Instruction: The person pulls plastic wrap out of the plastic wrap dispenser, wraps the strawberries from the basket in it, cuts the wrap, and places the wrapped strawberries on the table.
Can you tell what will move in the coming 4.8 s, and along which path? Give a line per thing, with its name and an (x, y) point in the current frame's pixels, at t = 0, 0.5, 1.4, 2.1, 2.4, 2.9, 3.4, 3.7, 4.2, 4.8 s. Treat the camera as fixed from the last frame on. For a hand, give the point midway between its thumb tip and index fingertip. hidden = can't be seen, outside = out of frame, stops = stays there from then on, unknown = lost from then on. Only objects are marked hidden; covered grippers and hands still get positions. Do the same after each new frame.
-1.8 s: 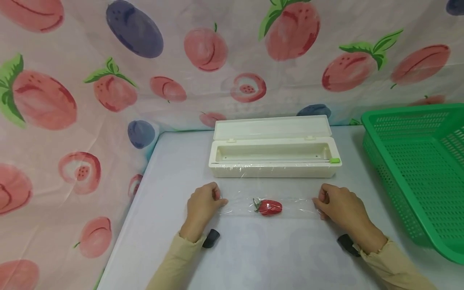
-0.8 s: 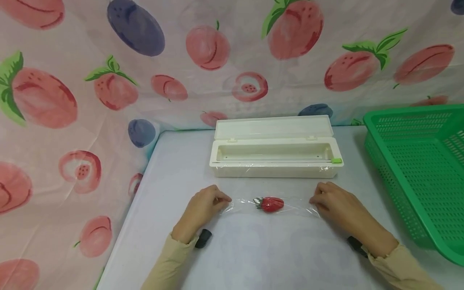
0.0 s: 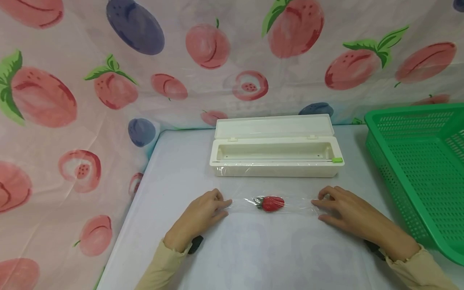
red strawberry: (272, 204) (272, 205) (272, 197) (271, 190) stops
clear plastic wrap sheet: (272, 203) (272, 202) (272, 196) (271, 190) stops
left hand: (230, 207) (228, 205) (227, 200) (227, 191) stops
right hand: (316, 211) (317, 207) (321, 199) (315, 187) (316, 188) (318, 187) (320, 186) stops

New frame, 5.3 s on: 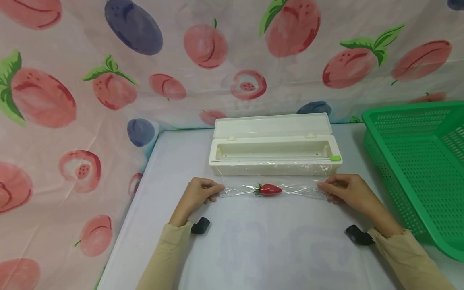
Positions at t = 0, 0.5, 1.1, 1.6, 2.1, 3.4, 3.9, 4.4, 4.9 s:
green slide cutter of the dispenser: (335, 158) (335, 158) (335, 158) (335, 158) (335, 158) (336, 158) (337, 158) (332, 159) (324, 158)
left hand: (224, 190) (221, 186) (223, 174) (249, 175) (276, 174) (337, 160) (338, 159) (333, 159) (326, 159)
right hand: (323, 187) (331, 180) (336, 162) (331, 156) (327, 154) (331, 157) stops

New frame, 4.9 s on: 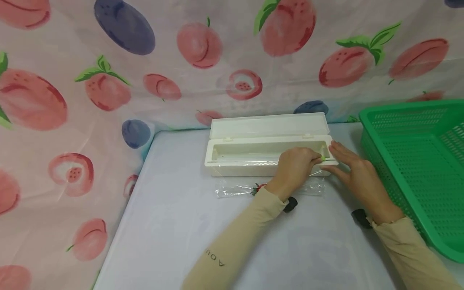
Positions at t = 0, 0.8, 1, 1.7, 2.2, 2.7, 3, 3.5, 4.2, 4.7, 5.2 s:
clear plastic wrap sheet: (257, 188) (257, 188) (257, 188) (257, 188) (257, 188) (257, 188) (257, 188) (257, 188) (257, 188) (271, 190) (271, 190)
green slide cutter of the dispenser: (321, 159) (276, 158) (267, 160) (238, 160) (234, 161) (215, 160) (212, 160) stops
left hand: (323, 159) (279, 160) (268, 161) (239, 161) (234, 161) (215, 160) (212, 161) (211, 159) (256, 189) (270, 190) (271, 190)

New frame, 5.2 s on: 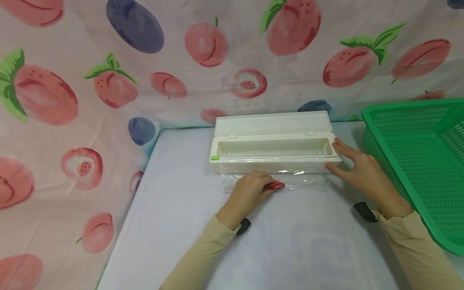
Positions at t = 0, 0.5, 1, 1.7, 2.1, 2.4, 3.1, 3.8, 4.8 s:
red strawberry: (274, 186) (274, 189) (275, 193) (276, 196) stops
clear plastic wrap sheet: (277, 183) (277, 185) (278, 188) (278, 191) (277, 191) (277, 193) (275, 194) (277, 198) (276, 198)
right hand: (330, 155) (329, 154) (332, 150) (288, 188) (279, 199) (278, 199) (276, 197) stops

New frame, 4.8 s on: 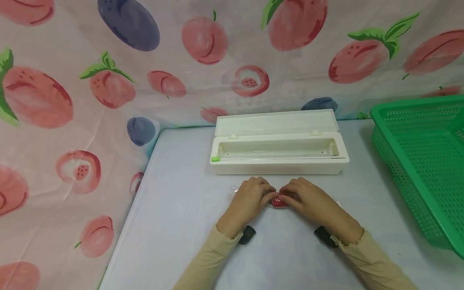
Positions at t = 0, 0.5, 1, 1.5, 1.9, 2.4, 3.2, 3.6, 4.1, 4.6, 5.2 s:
red strawberry: (279, 201) (281, 200) (281, 198) (285, 191) (292, 178) (290, 173) (283, 177) (283, 179) (281, 181) (284, 186) (291, 193)
clear plastic wrap sheet: (279, 201) (281, 199) (281, 197) (282, 190) (287, 176) (287, 169) (282, 173) (283, 175) (281, 177) (285, 182) (290, 193)
left hand: (278, 194) (279, 194) (272, 187) (252, 169) (238, 155) (277, 176) (279, 176) (280, 176) (277, 177) (282, 181) (288, 190)
right hand: (281, 197) (280, 201) (281, 200) (283, 193) (291, 181) (290, 174) (285, 177) (284, 180) (287, 178) (293, 171) (295, 173)

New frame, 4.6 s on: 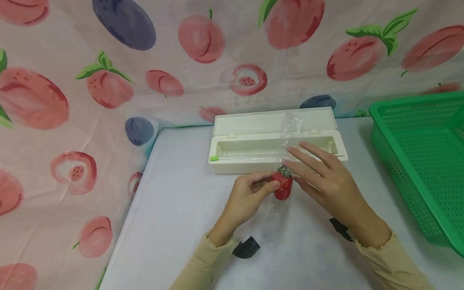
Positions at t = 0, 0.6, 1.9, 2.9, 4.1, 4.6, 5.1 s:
red strawberry: (282, 185) (289, 192) (283, 183) (282, 180) (274, 179) (272, 180) (272, 183)
clear plastic wrap sheet: (283, 181) (288, 193) (283, 189) (281, 185) (276, 185) stops
left hand: (280, 180) (286, 189) (280, 179) (278, 178) (274, 176) (270, 172) (269, 179)
right hand: (291, 170) (292, 172) (284, 180) (280, 182) (275, 186) (278, 186) (284, 181)

